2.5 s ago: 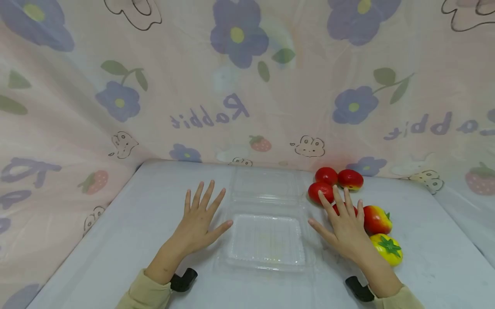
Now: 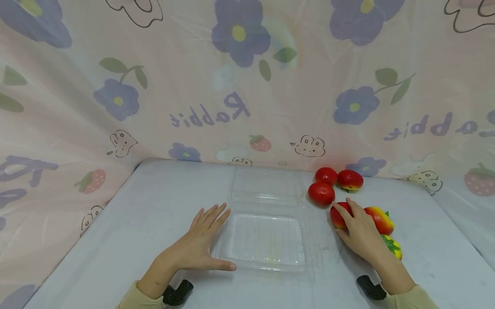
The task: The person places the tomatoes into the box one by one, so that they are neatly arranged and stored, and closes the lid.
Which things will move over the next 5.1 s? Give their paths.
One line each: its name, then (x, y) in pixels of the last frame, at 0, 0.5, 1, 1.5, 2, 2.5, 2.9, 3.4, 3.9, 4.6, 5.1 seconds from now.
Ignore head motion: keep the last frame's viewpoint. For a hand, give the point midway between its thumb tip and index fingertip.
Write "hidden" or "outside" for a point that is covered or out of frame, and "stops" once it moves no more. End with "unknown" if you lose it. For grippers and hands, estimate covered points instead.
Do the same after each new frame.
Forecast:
red tomato: (343, 215) (340, 216) (337, 212) (332, 207) (323, 204) (312, 203) (303, 202) (290, 201) (272, 201) (253, 205) (245, 215)
right hand: (337, 221) (338, 221) (332, 217) (328, 213) (320, 210) (310, 210) (300, 210) (288, 212) (271, 212) (251, 212) (244, 221)

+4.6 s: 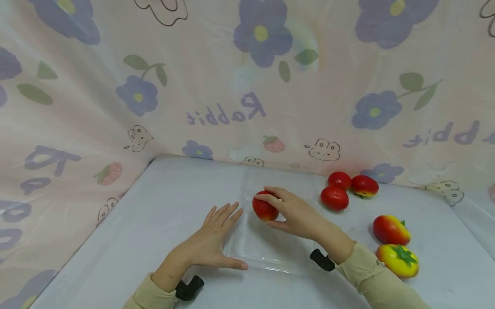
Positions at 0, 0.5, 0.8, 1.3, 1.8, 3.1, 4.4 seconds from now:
red tomato: (266, 206) (258, 215) (256, 220) stops
right hand: (264, 213) (256, 222) (254, 226) (253, 228) (254, 227) (264, 213) (287, 209)

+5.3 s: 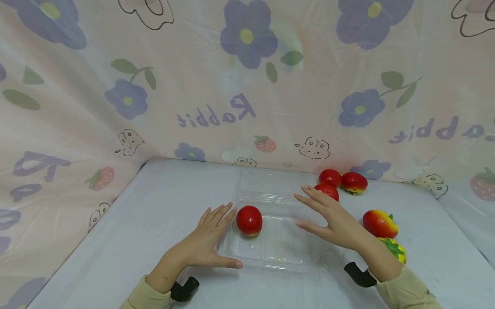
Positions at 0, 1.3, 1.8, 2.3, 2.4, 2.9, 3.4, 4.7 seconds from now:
yellow and red tomato with green stem: (388, 252) (388, 252) (388, 252) (388, 252) (388, 252) (388, 252) (385, 252) (378, 249)
right hand: (299, 211) (338, 228) (352, 234) (362, 239) (365, 241) (377, 246) (385, 250) (379, 256)

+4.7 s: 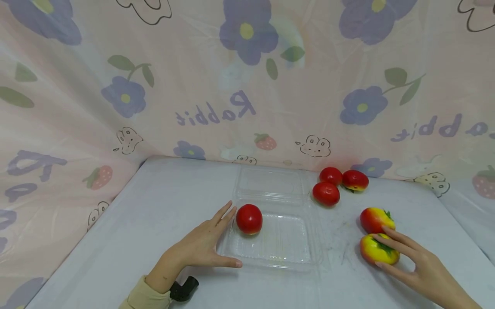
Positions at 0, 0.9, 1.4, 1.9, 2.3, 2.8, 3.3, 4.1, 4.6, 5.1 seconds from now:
yellow and red tomato with green stem: (380, 249) (359, 236) (347, 226) (340, 220) (333, 215) (319, 211) (302, 214) (289, 215) (283, 218) (280, 220)
right hand: (380, 255) (358, 241) (347, 231) (341, 224) (335, 220) (321, 214) (304, 218) (289, 219) (282, 221) (280, 225)

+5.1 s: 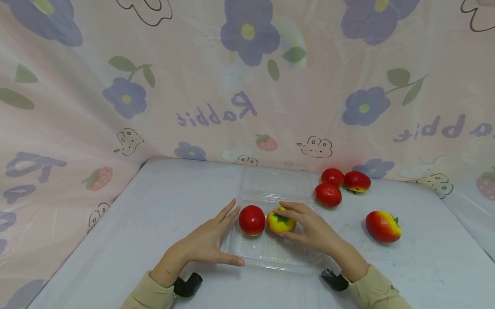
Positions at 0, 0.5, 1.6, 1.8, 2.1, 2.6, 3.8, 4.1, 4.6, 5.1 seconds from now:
right hand: (282, 226) (280, 226) (299, 220) (303, 219) (312, 216) (324, 215) (352, 222) (361, 221) (374, 221) (384, 220)

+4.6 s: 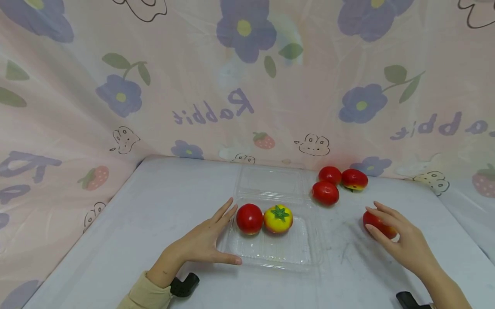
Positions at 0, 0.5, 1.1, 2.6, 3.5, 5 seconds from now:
yellow and red tomato with green stem: (380, 223) (380, 223) (380, 224) (372, 225) (368, 225) (350, 220)
right hand: (371, 219) (381, 217) (389, 215) (379, 216) (371, 223) (351, 219)

